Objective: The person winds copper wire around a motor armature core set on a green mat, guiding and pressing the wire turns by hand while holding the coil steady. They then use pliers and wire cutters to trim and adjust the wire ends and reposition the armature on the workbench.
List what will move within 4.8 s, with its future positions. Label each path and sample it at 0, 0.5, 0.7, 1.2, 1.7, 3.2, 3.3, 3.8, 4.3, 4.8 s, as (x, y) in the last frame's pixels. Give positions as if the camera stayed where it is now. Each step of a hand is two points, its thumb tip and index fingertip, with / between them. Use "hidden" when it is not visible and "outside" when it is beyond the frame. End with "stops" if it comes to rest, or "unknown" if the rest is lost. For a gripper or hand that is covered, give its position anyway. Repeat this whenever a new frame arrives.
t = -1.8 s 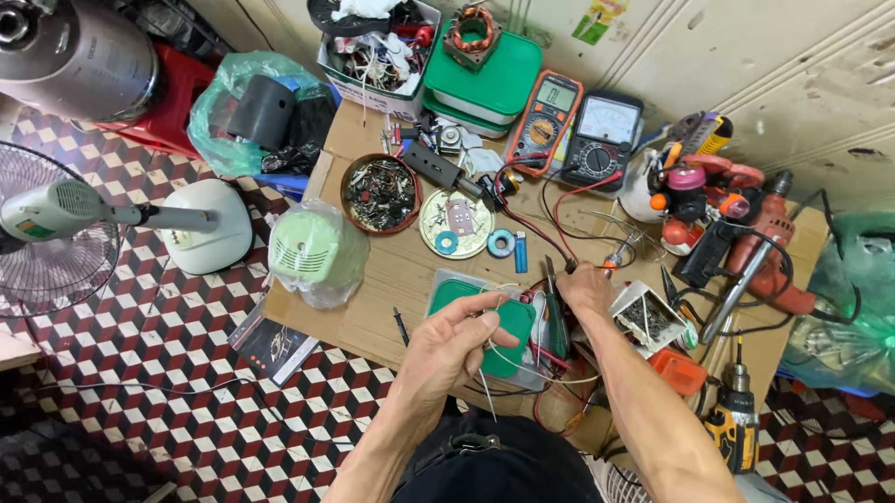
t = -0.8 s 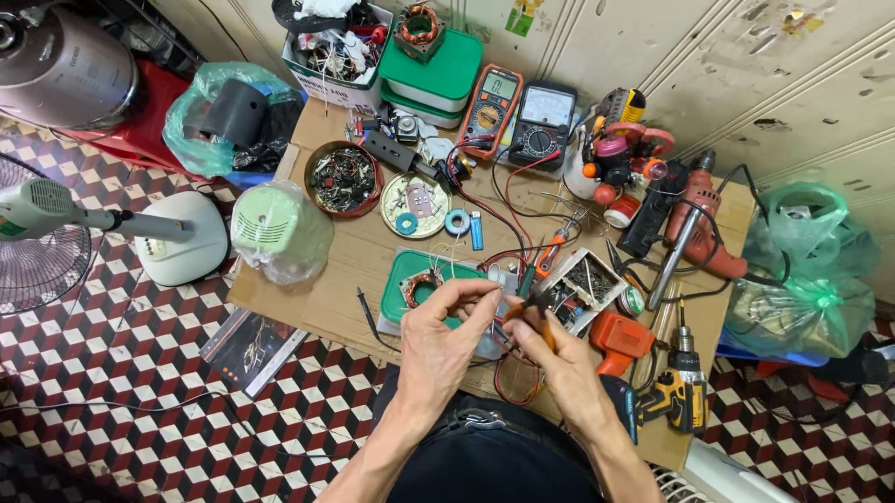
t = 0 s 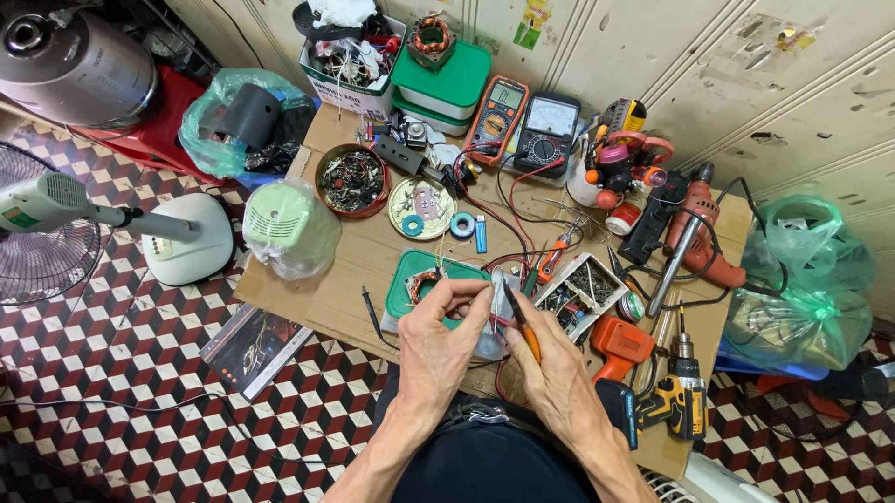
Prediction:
orange-handled pliers: (522, 321) (520, 325) (521, 326) (529, 329) (523, 314) (528, 214) stops
short white wire lead: (495, 296) (492, 301) (494, 301) (501, 300) (503, 263) (496, 259) (476, 238) (468, 216) (470, 213) (484, 220)
left hand: (487, 296)/(485, 285) (485, 301)/(483, 290) (486, 302)/(485, 289) (494, 303)/(494, 285) (496, 272)/(497, 259) (487, 247)/(484, 246) (461, 233)/(461, 227) (447, 213)/(447, 201) (450, 209)/(450, 200) (465, 212)/(464, 204)
right hand: (511, 334)/(514, 289) (506, 340)/(512, 291) (509, 341)/(516, 291) (517, 336)/(529, 305) (507, 306)/(522, 307) (638, 217)/(646, 209) (612, 201)/(643, 197) (623, 187)/(640, 193) (708, 165)/(712, 166) (668, 172)/(664, 163)

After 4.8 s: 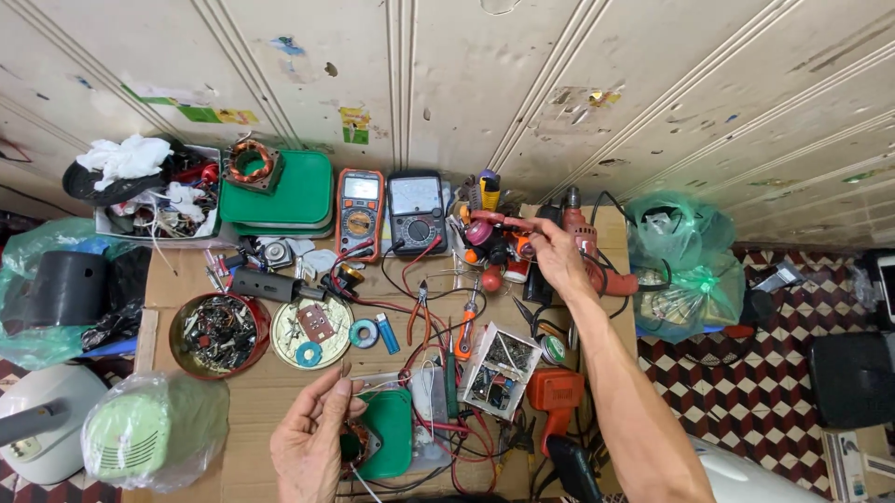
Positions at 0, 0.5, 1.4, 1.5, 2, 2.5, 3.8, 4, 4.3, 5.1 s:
short white wire lead: (369, 381) (402, 375) (407, 370) (406, 369) (411, 374) (420, 376) (432, 393) (429, 397) (411, 408) (352, 384)
small orange-handled brush: hidden hidden (513, 200) (515, 199) (532, 167) (509, 201) hidden hidden hidden hidden
orange and black screwdriver: (524, 247) (524, 247) (524, 247) (524, 247) (524, 247) (524, 247) (537, 214) stops
white tool holder with tools: (478, 243) (478, 243) (478, 243) (478, 243) (478, 243) (478, 243) (478, 243) (478, 243) (485, 238) (497, 237)
left hand: (344, 389)/(342, 370) (376, 373)/(375, 355) (379, 369)/(380, 354) (377, 368)/(377, 353) (384, 372)/(383, 358) (395, 372)/(395, 360) (412, 389)/(412, 372) (409, 394)/(409, 376) (393, 408)/(396, 389) (336, 390)/(345, 374)
right hand: (534, 235)/(527, 224) (530, 230)/(525, 215) (521, 203)/(522, 196) (523, 204)/(525, 199) (551, 151)/(558, 153) (514, 189)/(515, 187) (535, 222)/(545, 207) (550, 235)/(563, 222) (480, 274)/(506, 244) (526, 252)/(540, 232)

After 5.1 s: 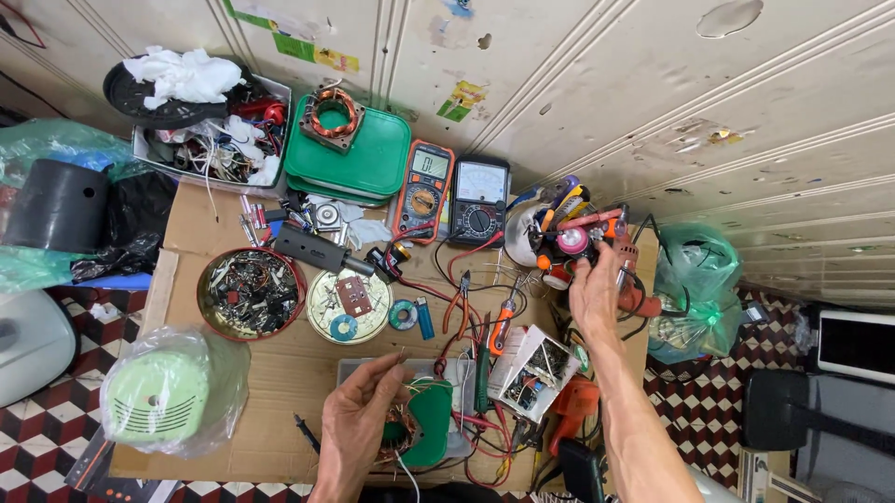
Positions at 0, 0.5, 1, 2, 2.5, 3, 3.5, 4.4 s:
yellow-handled wire cutters: (529, 437) (529, 437) (529, 437) (529, 437) (529, 437) (543, 469) outside outside
short white wire lead: (411, 369) (345, 364) (364, 405) (409, 468) outside outside outside outside
left hand: (398, 374)/(402, 357) (342, 383)/(344, 364) (361, 423)/(355, 402) (411, 495)/(401, 477) outside outside/(480, 494) outside/(473, 494) outside
right hand: (585, 260)/(601, 242) (611, 286)/(630, 271) (576, 402)/(558, 409) (527, 462)/(526, 459) (520, 458)/(547, 453) (535, 466)/(539, 468) outside outside

